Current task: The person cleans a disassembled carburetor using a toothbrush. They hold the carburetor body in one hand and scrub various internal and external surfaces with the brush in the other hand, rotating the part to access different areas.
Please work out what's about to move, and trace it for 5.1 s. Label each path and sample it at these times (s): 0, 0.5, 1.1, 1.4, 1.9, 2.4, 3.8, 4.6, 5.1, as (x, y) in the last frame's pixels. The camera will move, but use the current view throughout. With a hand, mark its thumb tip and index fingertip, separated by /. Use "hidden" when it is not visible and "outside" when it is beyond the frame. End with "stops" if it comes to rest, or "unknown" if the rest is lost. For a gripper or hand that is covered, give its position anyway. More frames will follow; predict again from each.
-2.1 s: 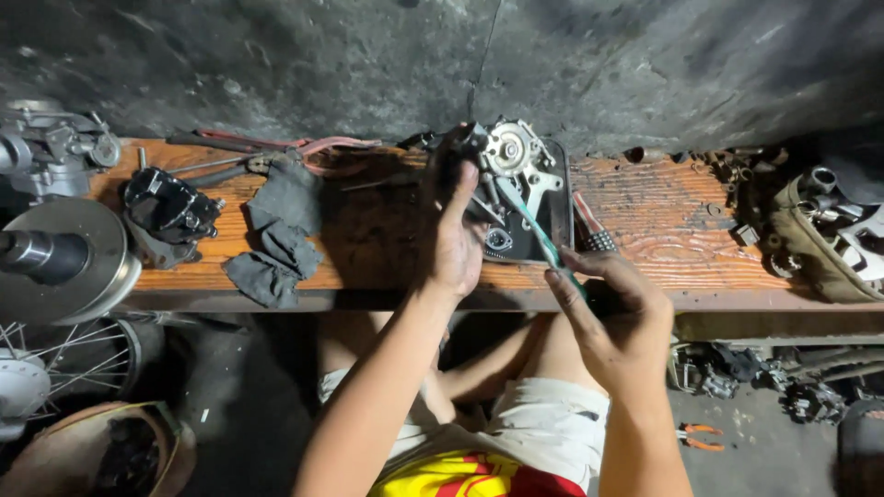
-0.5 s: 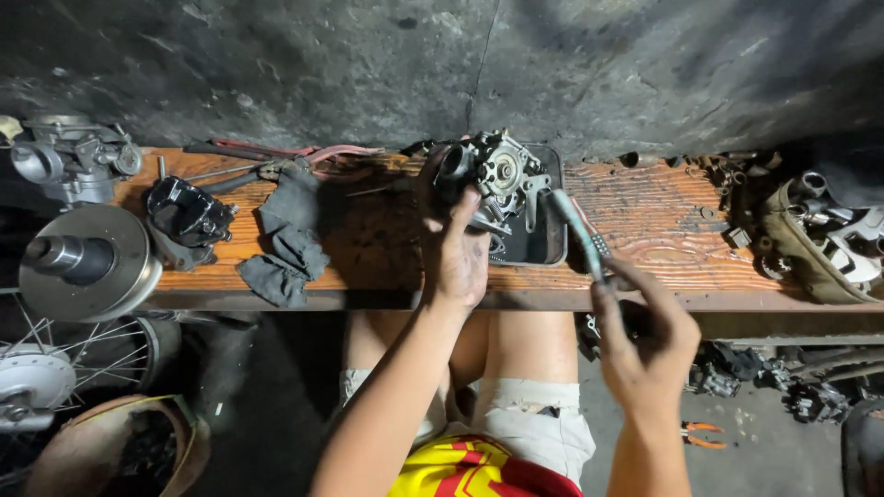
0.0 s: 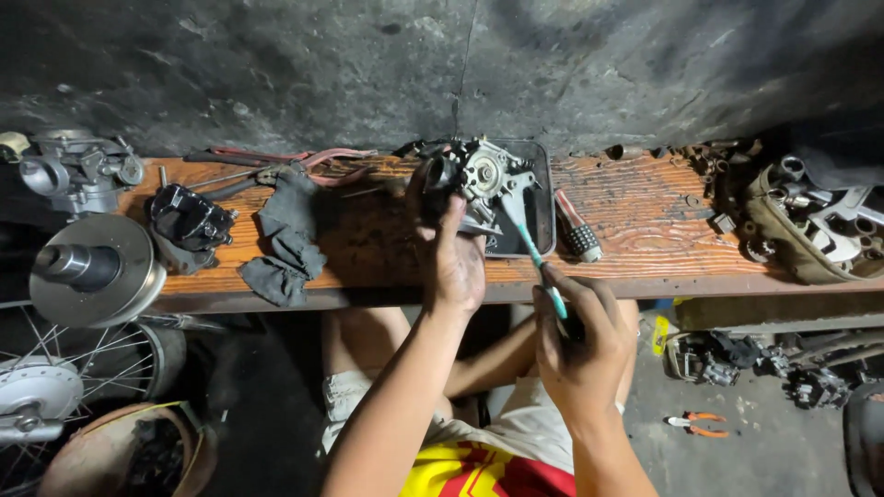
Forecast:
metal carburetor body: (477, 184) (470, 189) (479, 185) (492, 182) (483, 178) (468, 180) (471, 169) (466, 167) (474, 161)
green and white toothbrush: (537, 261) (532, 263) (532, 255) (538, 254) (547, 259) (549, 246) (530, 238) (554, 244) (560, 242)
left hand: (455, 213)/(465, 192) (448, 215)/(461, 199) (460, 205)/(465, 181) (472, 196)/(457, 160) (447, 189)/(470, 175) (426, 187)/(431, 169) (427, 172)/(450, 170) (429, 177)/(445, 158) (438, 169)/(448, 147)
right hand: (541, 301)/(549, 272) (540, 307)/(551, 282) (543, 302)/(548, 274) (542, 297)/(553, 272) (556, 301)/(566, 269) (571, 269)/(570, 248) (535, 262)/(542, 247) (565, 275)/(573, 252) (583, 277)/(586, 250)

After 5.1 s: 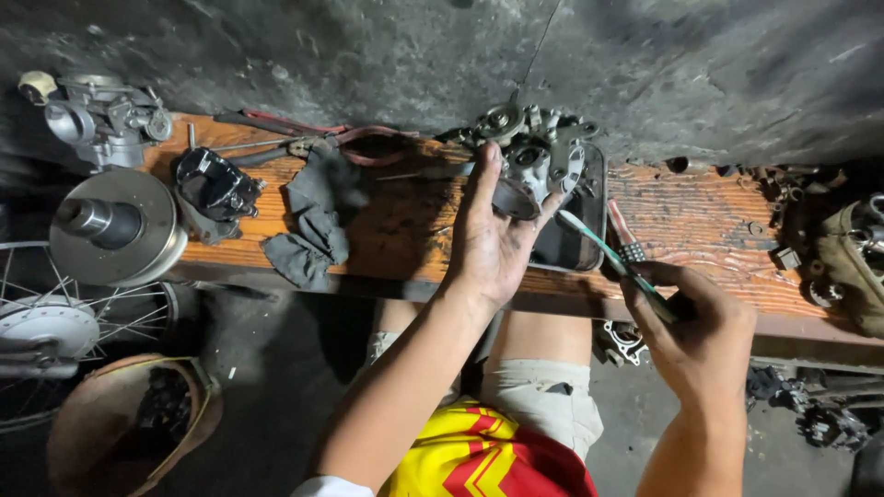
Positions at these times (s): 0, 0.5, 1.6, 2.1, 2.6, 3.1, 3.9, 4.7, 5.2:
metal carburetor body: (530, 160) (526, 147) (539, 154) (534, 143) (528, 133) (525, 142) (518, 154) stops
green and white toothbrush: (613, 258) (597, 260) (592, 235) (590, 231) (592, 215) (616, 212) (617, 230) (674, 227) (688, 220)
left hand: (491, 166)/(501, 139) (487, 148)/(501, 125) (487, 145)/(530, 126) (483, 142)/(535, 134) (485, 138)/(528, 119) (486, 153)/(521, 135) (461, 147)/(520, 121) (480, 147)/(519, 130) (466, 138)/(537, 135)
right hand: (634, 300)/(642, 271) (621, 279)/(625, 259) (595, 272)/(607, 243) (597, 272)/(618, 238) (600, 254)/(618, 230) (626, 252)/(639, 230) (641, 255)/(635, 249) (698, 264)/(699, 237) (717, 272)/(735, 238)

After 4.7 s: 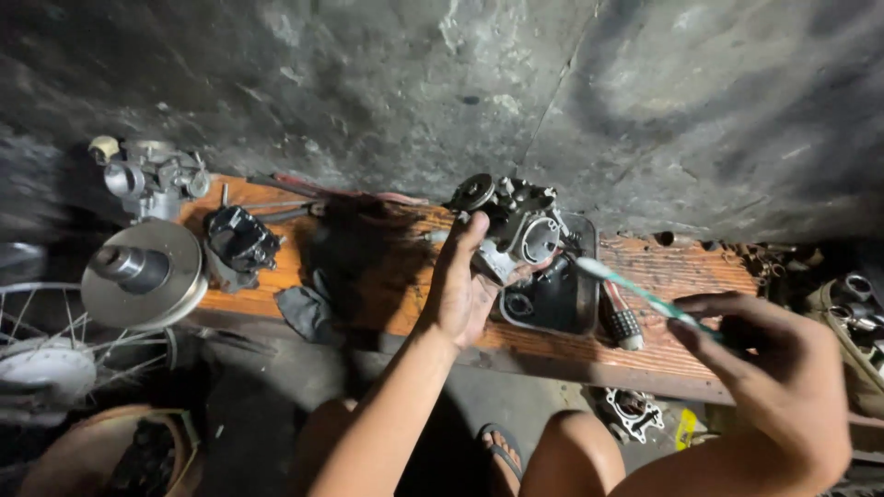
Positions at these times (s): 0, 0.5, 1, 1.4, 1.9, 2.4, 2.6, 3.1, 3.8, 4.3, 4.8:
metal carburetor body: (510, 226) (511, 229) (526, 237) (534, 240) (532, 247) (521, 247) (530, 247) (538, 211) (539, 234) (528, 236) (528, 236)
green and white toothbrush: (656, 302) (666, 297) (636, 309) (617, 308) (630, 293) (625, 327) (602, 323) (702, 253) (630, 267) (628, 281) (629, 281)
left hand: (480, 223)/(514, 210) (467, 214)/(530, 214) (505, 238)/(513, 212) (521, 249)/(520, 211) (518, 253)/(521, 223) (493, 238)/(531, 247) (503, 235)/(526, 223) (516, 195)/(544, 191) (528, 224)/(538, 209) (513, 230)/(527, 213) (523, 229)/(527, 209)
right hand: (680, 339)/(680, 313) (695, 348)/(708, 317) (660, 346)/(666, 319) (643, 353)/(640, 324) (660, 326)/(665, 305) (650, 347)/(648, 327) (614, 340)/(612, 319) (720, 278)/(725, 258) (650, 285)/(664, 275) (642, 301)/(654, 284) (642, 301)/(656, 287)

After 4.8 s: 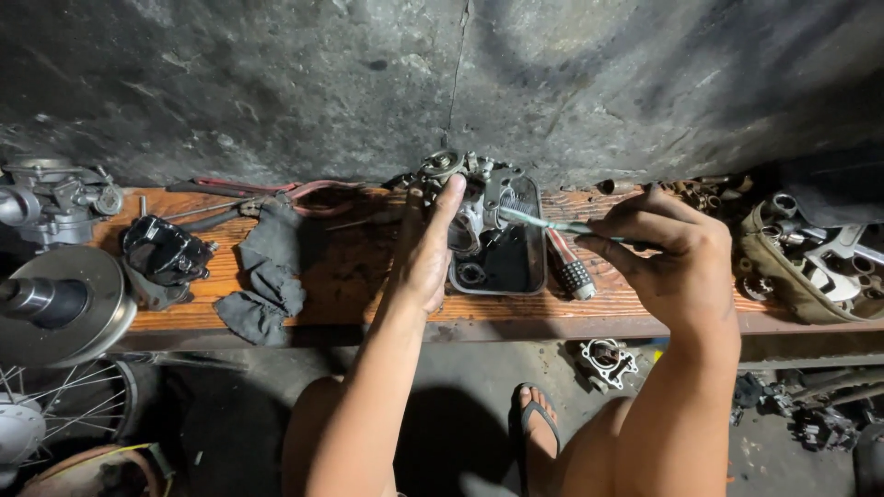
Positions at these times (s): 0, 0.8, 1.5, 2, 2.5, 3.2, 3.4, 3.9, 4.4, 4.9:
green and white toothbrush: (569, 228) (568, 233) (578, 232) (585, 243) (574, 248) (551, 234) (554, 239) (554, 246) (557, 247) (556, 267)
left hand: (457, 193)/(463, 176) (455, 192)/(455, 170) (467, 196)/(454, 159) (477, 215)/(443, 163) (471, 215)/(445, 164) (473, 200)/(445, 164) (470, 200)/(440, 163) (467, 201)/(435, 164) (461, 210)/(433, 162) (435, 199)/(440, 174)
right hand: (585, 246)/(595, 228) (581, 248)/(590, 232) (595, 251)/(612, 245) (593, 258)/(610, 251) (588, 266)/(595, 252) (557, 253)/(565, 244) (574, 261)/(578, 252) (569, 269)/(574, 258) (579, 273)/(577, 263) (581, 280)/(579, 268)

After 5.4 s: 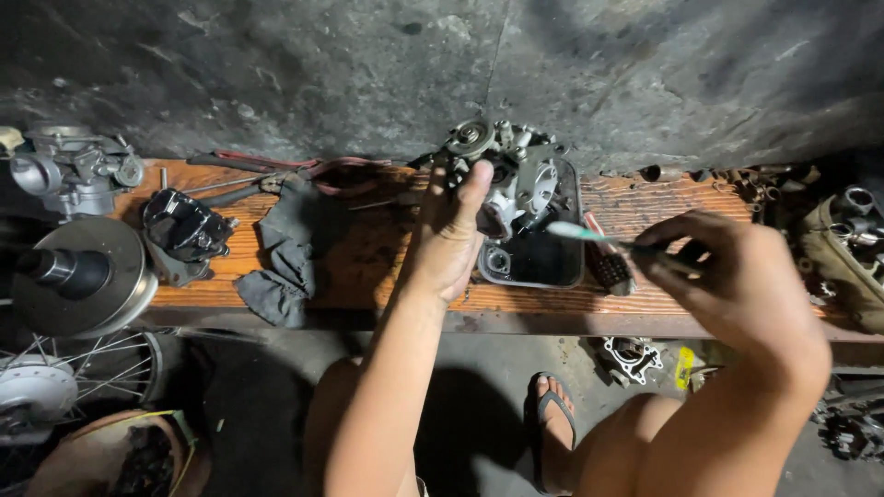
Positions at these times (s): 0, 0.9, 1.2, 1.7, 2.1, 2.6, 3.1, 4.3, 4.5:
metal carburetor body: (501, 175) (528, 167) (530, 167) (530, 173) (521, 163) (511, 171) (518, 171) stops
green and white toothbrush: (617, 243) (632, 205) (636, 203) (650, 184) (656, 211) (571, 261) (629, 195) (613, 201) (619, 207)
left hand: (486, 179)/(484, 149) (489, 160)/(520, 139) (484, 153)/(539, 149) (482, 159)/(541, 154) (491, 165)/(527, 150) (525, 190)/(502, 164) (504, 167)/(528, 157) (518, 174)/(513, 158) (519, 177)/(516, 158)
right hand: (655, 274)/(643, 252) (641, 229)/(663, 216) (642, 222)/(659, 206) (660, 213)/(673, 188) (680, 252)/(686, 214) (595, 276)/(598, 262) (634, 216)/(647, 191) (623, 223)/(632, 201) (625, 230)/(636, 208)

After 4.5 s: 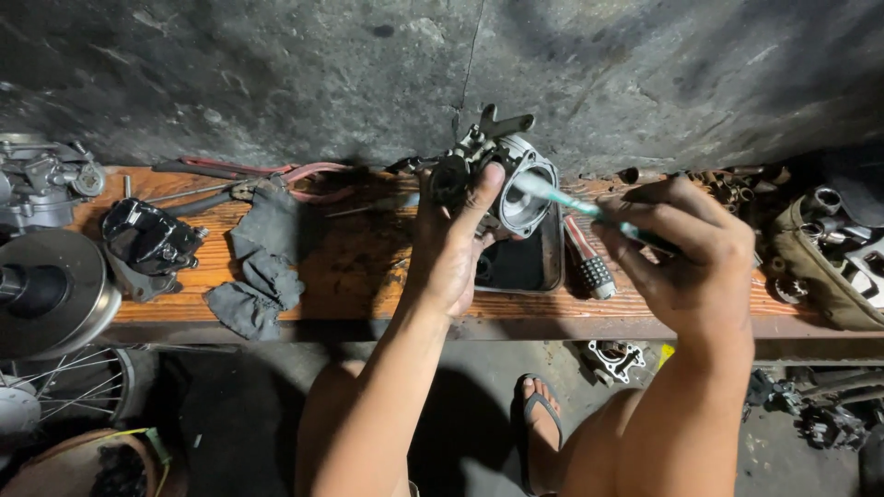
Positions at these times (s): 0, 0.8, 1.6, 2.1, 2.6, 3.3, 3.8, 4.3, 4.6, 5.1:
metal carburetor body: (493, 175) (512, 155) (488, 187) (493, 181) (437, 176) (435, 182) (468, 172) (478, 165) (478, 169) (472, 183)
green and white toothbrush: (594, 211) (606, 202) (557, 223) (561, 223) (578, 261) (576, 252) (568, 234) (589, 222) (573, 239) (593, 220)
left hand: (492, 183)/(490, 163) (504, 169)/(507, 144) (492, 213)/(476, 179) (497, 202)/(488, 169) (407, 203)/(439, 185) (417, 207)/(444, 193) (473, 200)/(451, 158) (491, 189)/(475, 165) (486, 193)/(469, 174) (483, 203)/(468, 173)
right hand: (601, 234)/(610, 211) (618, 229)/(628, 193) (583, 259)/(573, 226) (581, 242)/(582, 219) (609, 284)/(602, 259) (602, 272)/(594, 248) (591, 260)/(595, 237) (620, 248)/(621, 235) (597, 269)/(602, 246) (617, 242)/(623, 219)

